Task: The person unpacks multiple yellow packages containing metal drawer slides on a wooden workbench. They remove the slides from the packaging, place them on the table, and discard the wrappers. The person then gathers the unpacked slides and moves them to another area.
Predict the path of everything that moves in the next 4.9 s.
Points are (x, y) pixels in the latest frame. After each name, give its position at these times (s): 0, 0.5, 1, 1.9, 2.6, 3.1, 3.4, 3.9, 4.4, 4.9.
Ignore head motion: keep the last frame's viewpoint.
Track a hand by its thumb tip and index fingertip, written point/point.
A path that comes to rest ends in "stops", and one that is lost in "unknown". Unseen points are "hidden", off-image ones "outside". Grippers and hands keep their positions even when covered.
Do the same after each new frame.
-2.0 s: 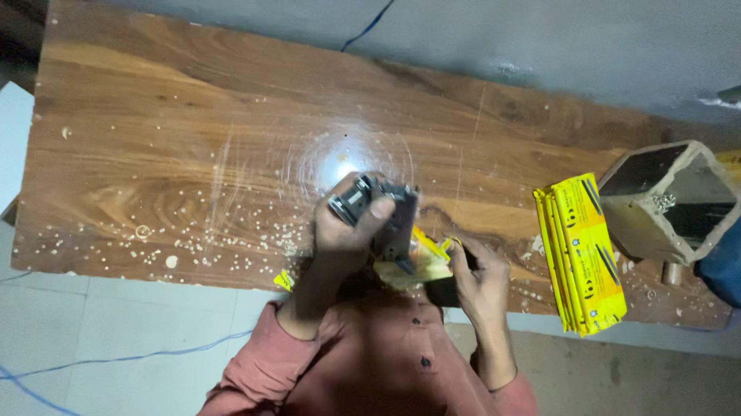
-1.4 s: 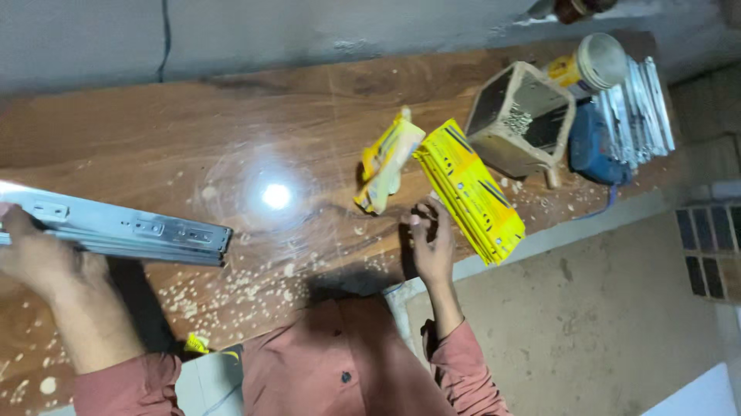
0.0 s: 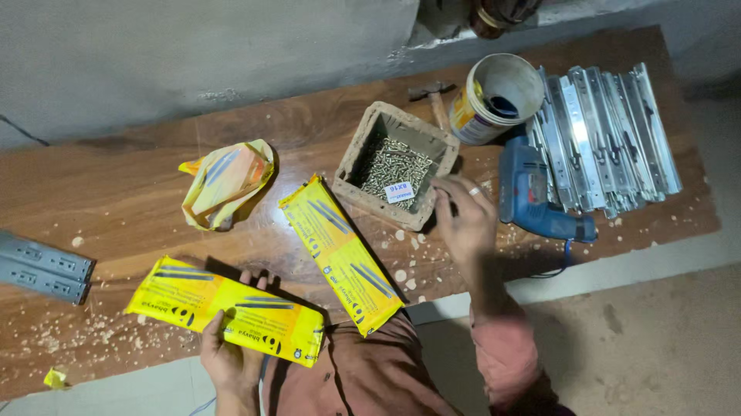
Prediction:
yellow drawer slide package: (228, 310) (233, 311) (254, 281) (251, 294) (237, 296) (247, 291) (157, 293) (105, 299) (146, 288) (163, 284)
small screw: hidden hidden hidden (213, 276) (184, 298) (143, 304) (118, 308) (76, 315) hidden hidden
left hand: (222, 310)/(234, 276) (221, 312)/(231, 292) (235, 280)/(237, 270) (193, 275)/(213, 280) (169, 300)/(194, 302) (179, 310)/(168, 301) (111, 312)/(115, 311) (32, 313)/(53, 310) (44, 301)/(58, 288) (63, 286)/(86, 289)
right hand: (439, 194)/(435, 179) (387, 171)/(386, 175) (386, 169)/(374, 153) (228, 283)/(219, 272) (198, 297)/(190, 291) (250, 314)/(243, 310) (291, 308)/(282, 303) (92, 315)/(75, 309) (111, 303)/(78, 297) (265, 317)/(245, 300)

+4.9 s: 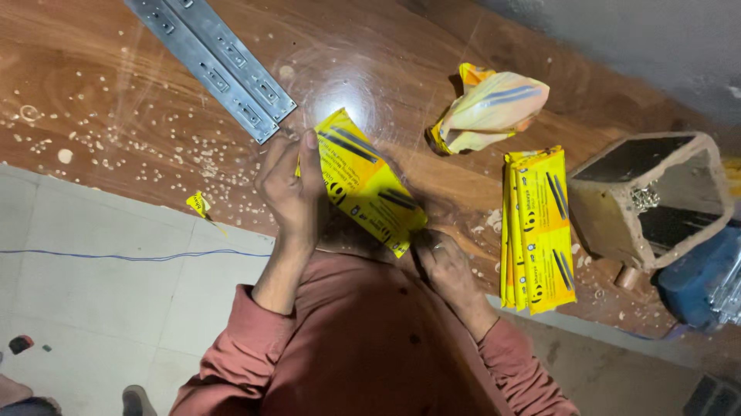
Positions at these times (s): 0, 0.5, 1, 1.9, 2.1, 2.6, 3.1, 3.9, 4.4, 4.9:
yellow drawer slide package: (365, 183) (368, 186) (408, 173) (396, 183) (383, 187) (391, 199) (391, 212) (334, 198) (292, 178) (254, 150)
metal drawer slide: hidden hidden hidden (415, 165) (408, 164) (426, 193) (447, 227) (345, 128) (324, 137) (324, 137)
left hand: (309, 140)/(312, 151) (304, 128)/(317, 133) (381, 153)/(399, 145) (383, 135)/(398, 132) (389, 119)/(401, 127) (407, 148)/(421, 160) (377, 191)/(399, 180) (269, 155)/(295, 148) (263, 163)/(305, 144) (151, 117)/(188, 110)
right hand: (419, 259)/(414, 236) (474, 231)/(476, 221) (443, 183)/(430, 184) (410, 207)/(425, 185) (404, 202)/(421, 181) (416, 173)/(426, 159) (467, 254)/(479, 246) (350, 145)/(363, 130) (296, 190)/(303, 166) (514, 230)/(542, 232)

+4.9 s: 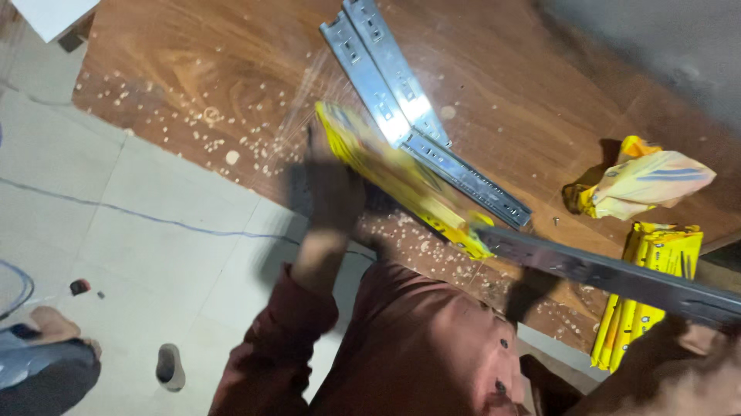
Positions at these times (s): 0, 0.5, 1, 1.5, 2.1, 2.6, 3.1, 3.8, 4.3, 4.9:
yellow drawer slide package: (399, 179) (342, 135) (342, 135) (333, 150) (331, 144) (329, 138) (243, 110) stops
metal drawer slide: (465, 179) (465, 179) (465, 179) (465, 179) (465, 179) (465, 179) (465, 179) (407, 174) (377, 96) (378, 89)
metal drawer slide: (614, 277) (512, 270) (487, 237) (486, 238) (486, 238) (486, 238) (466, 217) (407, 189) (366, 102) (361, 108)
yellow drawer slide package: (658, 277) (658, 277) (658, 277) (658, 277) (658, 277) (658, 277) (658, 277) (658, 277) (653, 277) (630, 289)
left hand: (312, 134)/(345, 132) (329, 193)/(309, 195) (327, 116)/(321, 110) (354, 143)/(347, 150) (327, 158)/(310, 154) (334, 147)/(298, 120) (404, 179)/(402, 149) (436, 210)/(449, 204) (381, 173)/(419, 102) (528, 287)/(534, 262)
right hand: (693, 325)/(722, 331) (534, 236)/(549, 214) (404, 200)/(413, 180) (397, 163)/(402, 160) (402, 180)/(410, 176) (390, 230)/(378, 200) (500, 257)/(515, 232) (579, 292)/(596, 292) (604, 311)/(666, 316) (606, 316)/(676, 320)

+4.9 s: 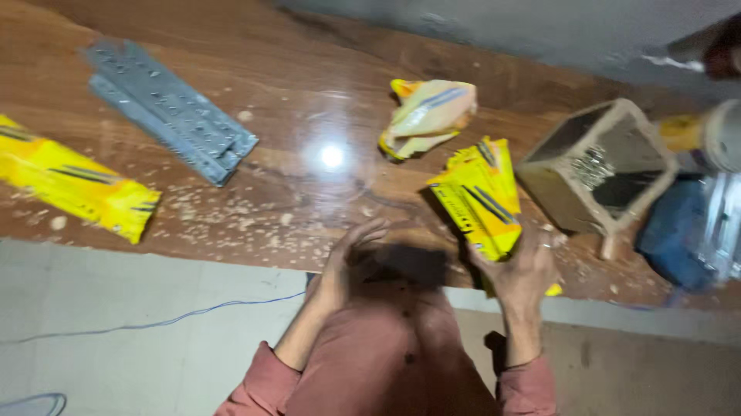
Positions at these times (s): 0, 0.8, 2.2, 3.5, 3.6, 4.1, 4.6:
yellow drawer slide package: (477, 214) (451, 229) (453, 216) (444, 252) (439, 265) (456, 275) (444, 268)
small screw: hidden hidden hidden (534, 209) (516, 214) (472, 214) (469, 221)
left hand: (366, 242)/(380, 221) (425, 226)/(448, 216) (389, 222)/(454, 179) (417, 206)/(429, 180) (433, 210)/(478, 209) (416, 258)/(456, 231) (405, 235)/(437, 213)
right hand: (474, 247)/(524, 225) (466, 290)/(455, 278) (547, 235)/(540, 210) (538, 217)/(550, 202) (523, 224)/(530, 210) (485, 223)/(489, 208) (482, 229)/(485, 215)

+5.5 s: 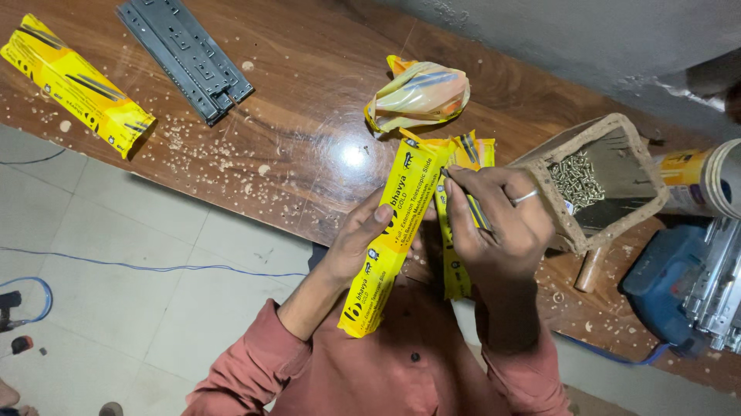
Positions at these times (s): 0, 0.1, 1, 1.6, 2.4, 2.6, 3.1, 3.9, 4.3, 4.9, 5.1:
yellow drawer slide package: (394, 233) (392, 234) (372, 224) (353, 197) (334, 185) (334, 192) (310, 155) (315, 141) (340, 162) (308, 141) (293, 135)
metal drawer slide: hidden hidden hidden hidden hidden hidden hidden hidden (332, 159) (300, 135) (289, 127)
left hand: (386, 205)/(415, 189) (386, 206)/(417, 192) (357, 203)/(385, 195) (326, 170)/(363, 165) (306, 152)/(341, 135) (301, 157)/(339, 150) (284, 127)/(310, 114) (295, 101)/(313, 89) (335, 110)/(353, 142) (328, 140)/(321, 116) (315, 125)/(304, 107)
right hand: (455, 185)/(458, 169) (455, 181)/(458, 165) (399, 228)/(398, 217) (378, 270)/(370, 257) (391, 211)/(394, 203) (381, 198)/(382, 183) (321, 176)/(345, 125) (346, 143)/(336, 131) (383, 145)/(358, 152) (302, 196)/(336, 156) (312, 185)/(323, 160)

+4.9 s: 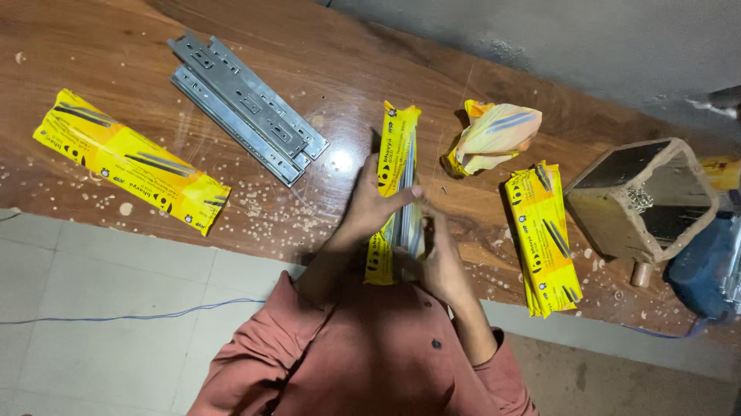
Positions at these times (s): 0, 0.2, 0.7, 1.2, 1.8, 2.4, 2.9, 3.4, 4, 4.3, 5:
yellow drawer slide package: (393, 193) (379, 189) (365, 197) (320, 159) (261, 215) (283, 177) (344, 153) (203, 205) (175, 151) (168, 163) (168, 163)
metal drawer slide: (408, 196) (402, 192) (381, 195) (356, 192) (292, 114) (284, 105) stops
metal drawer slide: hidden hidden hidden hidden hidden (276, 185) (345, 184) (347, 203) (258, 129) stops
yellow drawer slide package: (543, 239) (543, 239) (543, 239) (543, 239) (543, 239) (543, 239) (543, 239) (543, 239) (543, 239) (543, 239) (493, 224)
left hand: (417, 191)/(398, 165) (404, 178)/(384, 160) (380, 206)/(347, 179) (319, 204)/(286, 183) (218, 233)/(241, 222) (253, 219)/(274, 196) (315, 220)/(324, 223) (164, 257)/(175, 245) (144, 179)/(108, 183) (251, 235)/(239, 227) (501, 240)/(497, 214)
right hand: (396, 248)/(424, 204) (408, 237)/(414, 210) (394, 223)/(406, 211) (389, 214)/(390, 209) (337, 145)/(336, 127) (339, 248)/(337, 232) (356, 251)/(359, 244) (407, 211)/(403, 217) (309, 198)/(300, 171) (431, 253)/(438, 242) (486, 306)/(500, 287)

